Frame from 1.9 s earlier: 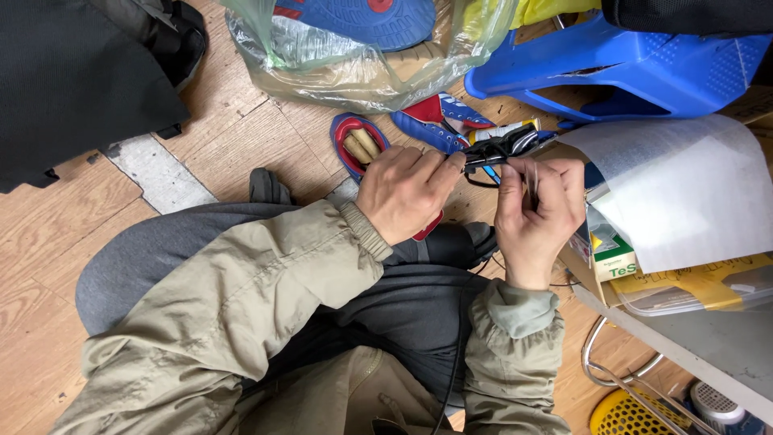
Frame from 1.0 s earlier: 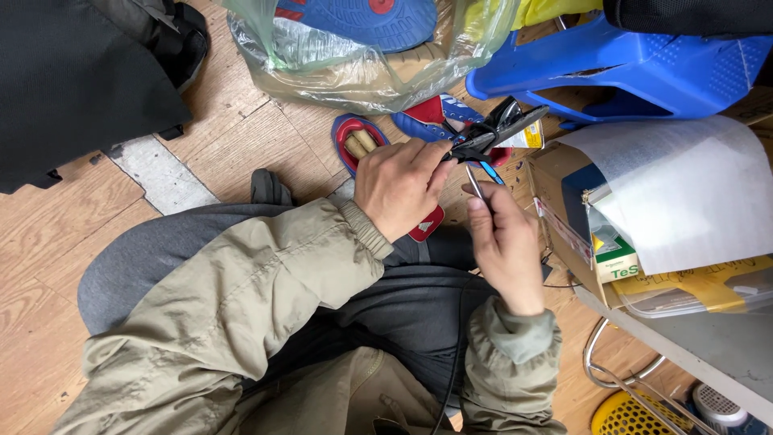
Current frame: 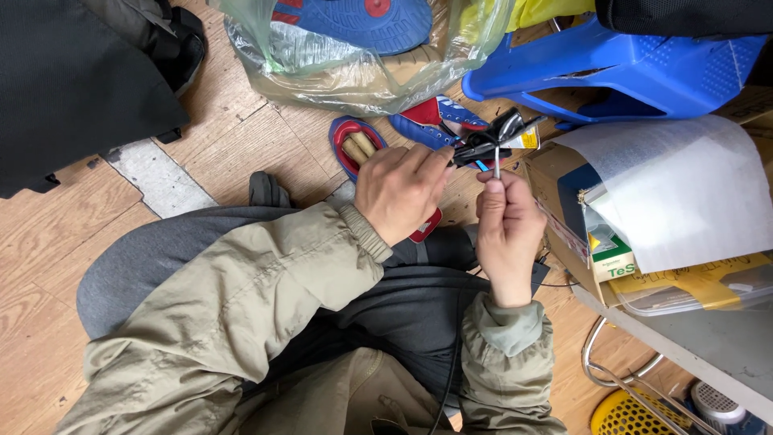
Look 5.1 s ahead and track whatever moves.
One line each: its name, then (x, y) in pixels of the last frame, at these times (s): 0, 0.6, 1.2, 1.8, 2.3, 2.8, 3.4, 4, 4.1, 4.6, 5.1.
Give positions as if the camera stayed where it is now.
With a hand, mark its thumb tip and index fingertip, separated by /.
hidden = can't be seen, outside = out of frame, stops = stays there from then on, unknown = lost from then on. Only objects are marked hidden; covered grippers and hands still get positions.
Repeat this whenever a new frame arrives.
black heeled sandal: (486, 143) (487, 142) (475, 172) (473, 129) (470, 139) (483, 121) (491, 139) (497, 141) (498, 142) (489, 142) (483, 158)
thin metal tool: (496, 167) (468, 168) (497, 157) (486, 190) (467, 227) (539, 264) (488, 185) (479, 174) (477, 172) (504, 183) (513, 191)
long black strap: hidden (478, 159) (470, 180) (459, 144) (462, 120) (478, 193) (496, 137) (503, 138) (504, 138) (495, 139) (495, 148)
left hand: (448, 167)/(453, 150) (452, 169)/(454, 150) (460, 196)/(469, 162) (456, 157)/(458, 128) (446, 167)/(468, 172) (452, 153)/(463, 111) (440, 178)/(464, 135) (441, 186)/(467, 139) (441, 185)/(468, 142) (436, 184)/(460, 140) (436, 189)/(459, 147)
right hand: (494, 182)/(477, 180) (475, 179)/(459, 183) (497, 172)/(477, 177) (444, 205)/(457, 185) (443, 207)/(450, 208) (513, 262)/(498, 250) (486, 193)/(490, 180) (486, 188)/(485, 183) (485, 187)/(482, 185) (510, 195)/(505, 191) (495, 180)/(504, 159)

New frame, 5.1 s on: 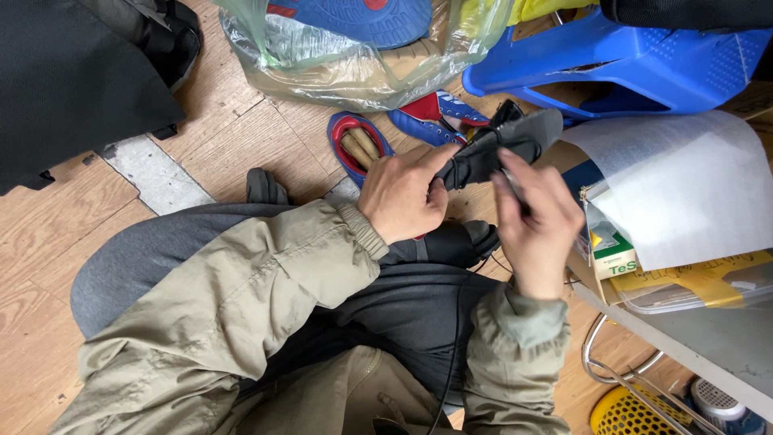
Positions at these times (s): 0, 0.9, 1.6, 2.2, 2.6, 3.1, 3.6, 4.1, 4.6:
black heeled sandal: (483, 155) (475, 165) (465, 176) (467, 165) (474, 150) (473, 151) (473, 144) (491, 165) (488, 169)
thin metal tool: (513, 188) (650, 209) (473, 178) (514, 193) (451, 192) (454, 188) (518, 198) (519, 193) (509, 177)
long black strap: (495, 145) (490, 161) (484, 162) (479, 163) (487, 141) (489, 138) (468, 138) (484, 160) (488, 152)
left hand: (436, 186)/(459, 144) (434, 190)/(453, 148) (436, 197)/(456, 160) (434, 189)/(447, 156) (447, 167)/(450, 151) (436, 146)/(434, 146) (421, 131)/(420, 127) (439, 153)/(440, 150) (468, 159)/(459, 161)
right hand: (495, 177)/(504, 156) (647, 181)/(652, 168) (477, 159)/(476, 157) (496, 164)/(493, 165) (453, 167)/(455, 169) (460, 176)/(462, 176) (488, 190)/(482, 177) (484, 181)/(485, 187) (489, 181)/(479, 189)

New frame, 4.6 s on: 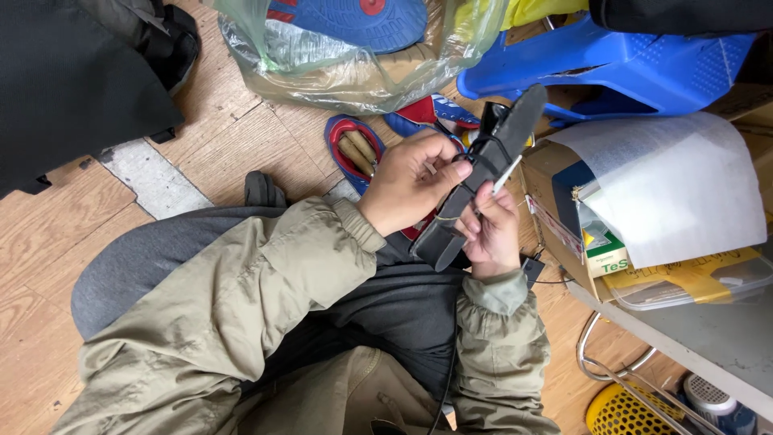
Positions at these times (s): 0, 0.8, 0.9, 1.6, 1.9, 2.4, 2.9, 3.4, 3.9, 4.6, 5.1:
black heeled sandal: (483, 172) (532, 152) (533, 152) (499, 162) (494, 162) (502, 164) (524, 169) (531, 172) (522, 173) (515, 177) (515, 171)
thin metal tool: (504, 179) (545, 170) (546, 171) (526, 173) (525, 174) (536, 173) (548, 188) (546, 182) (529, 185) hidden hidden
long black strap: (483, 155) (356, 161) (346, 137) (304, 154) (304, 154) (303, 152) (315, 141) (313, 137) (317, 135) (316, 144) (320, 142)
left hand: (464, 161)/(455, 163) (157, 33)/(262, 166) (226, 39)/(261, 134) (467, 174)/(456, 194) (451, 194)/(447, 209) (464, 185)/(461, 189) (468, 191)/(456, 211) (465, 192)/(467, 200) (461, 196)/(451, 207) (474, 193)/(457, 212) (464, 192)/(459, 203)
right hand: (484, 183)/(475, 191) (534, 161)/(533, 163) (533, 164)/(537, 162) (507, 173)/(504, 163) (507, 174)/(502, 169) (516, 173)/(509, 170) (527, 178)/(525, 187) (530, 178)/(522, 181) (509, 185)/(505, 182) (484, 194)/(483, 179) (497, 181)/(491, 178)

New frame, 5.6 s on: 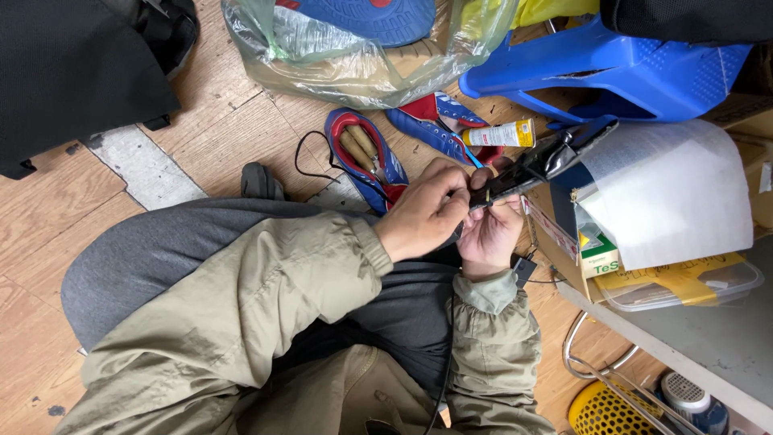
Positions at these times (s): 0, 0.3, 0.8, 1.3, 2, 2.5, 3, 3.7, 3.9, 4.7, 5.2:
black heeled sandal: (519, 179) (515, 176) (497, 153) (493, 161) (484, 166) (469, 181) (467, 193) (471, 208) (470, 209) (465, 238) (463, 234)
thin metal tool: (502, 201) (503, 200) (504, 199) (505, 198) (499, 202) (505, 207) (515, 209) (532, 222) (533, 226) (520, 241) (516, 239)
long black strap: (321, 135) (321, 137) (324, 135) (324, 135) (462, 187) (460, 194) (467, 204) (476, 218) (479, 219) (450, 236) (468, 232)
left hand: (462, 194)/(463, 200) (454, 189)/(449, 195) (442, 180)/(438, 186) (434, 174)/(429, 185) (453, 170)/(452, 183) (452, 186)/(449, 196) (457, 209)/(460, 211) (468, 220)/(484, 207) (472, 225)/(483, 212) (464, 224)/(474, 230) (465, 238)/(470, 232)
right hand: (494, 184)/(490, 182) (486, 186)/(493, 149) (476, 182)/(483, 180) (482, 187)/(480, 185) (467, 188)/(463, 193) (468, 193)/(463, 195) (480, 203)/(472, 206) (490, 218)/(483, 220) (493, 216)/(485, 220) (485, 227)/(475, 232) (479, 226)/(472, 228)

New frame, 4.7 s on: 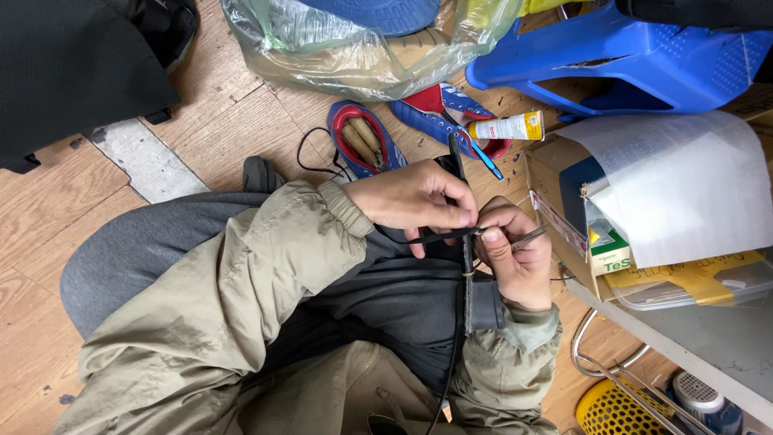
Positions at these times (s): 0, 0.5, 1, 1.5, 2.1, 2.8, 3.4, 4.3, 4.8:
black heeled sandal: (469, 236) (466, 232) (500, 193) (490, 201) (482, 196) (490, 197) (488, 192) (474, 191) (481, 190)
thin metal tool: (525, 239) (522, 237) (524, 234) (522, 240) (518, 239) hidden hidden hidden (508, 239)
long black strap: (453, 234) (471, 230) (471, 215) (476, 214) (479, 207) (489, 210) (477, 206) (474, 211) (476, 214)
left hand: (468, 222)/(478, 228) (468, 237)/(474, 230) (469, 217)/(479, 214) (494, 220)/(485, 211) (454, 178)/(488, 188) (481, 198)/(485, 204) (471, 206)/(479, 198) (461, 208)/(464, 212) (463, 222)/(467, 219)
right hand: (489, 225)/(480, 229) (483, 223)/(476, 225) (496, 208)/(493, 206) (498, 212)/(493, 214) (487, 215)/(487, 213) (493, 215)/(492, 213) (487, 208)/(487, 206) (474, 211)/(476, 208) (477, 214)/(481, 210)

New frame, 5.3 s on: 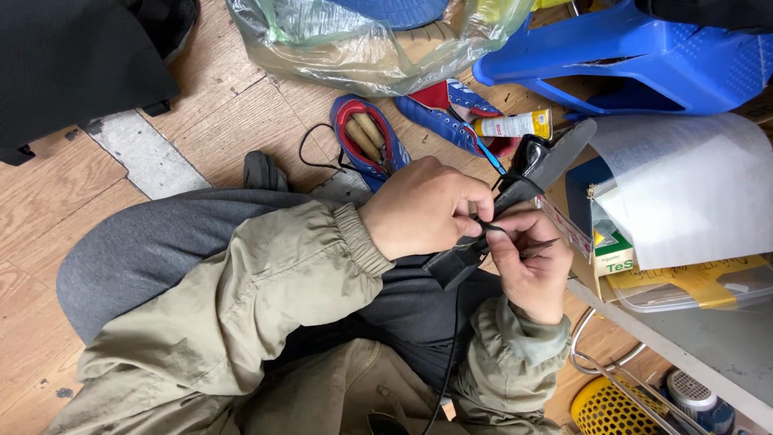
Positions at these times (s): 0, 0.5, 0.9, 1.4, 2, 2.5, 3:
black heeled sandal: (507, 199) (508, 197) (516, 196) (520, 208) (490, 235) (486, 233) (500, 218)
thin metal tool: (536, 248) (534, 246) (552, 245) (537, 247) (522, 268) (617, 263) (668, 180)
long black strap: (489, 226) (489, 230) (492, 229) (486, 231) (493, 240) (568, 231) (604, 197)
left hand: (476, 227)/(484, 221) (476, 216)/(481, 211) (481, 217)/(494, 214) (476, 213)/(488, 216) (491, 260)/(510, 181) (484, 257)/(511, 170) (495, 236)/(518, 159)
right hand: (492, 225)/(496, 222) (484, 233)/(490, 229) (511, 231)/(500, 227) (486, 237)/(492, 227) (503, 234)/(503, 231) (670, 240)/(653, 209) (725, 168)/(722, 156)

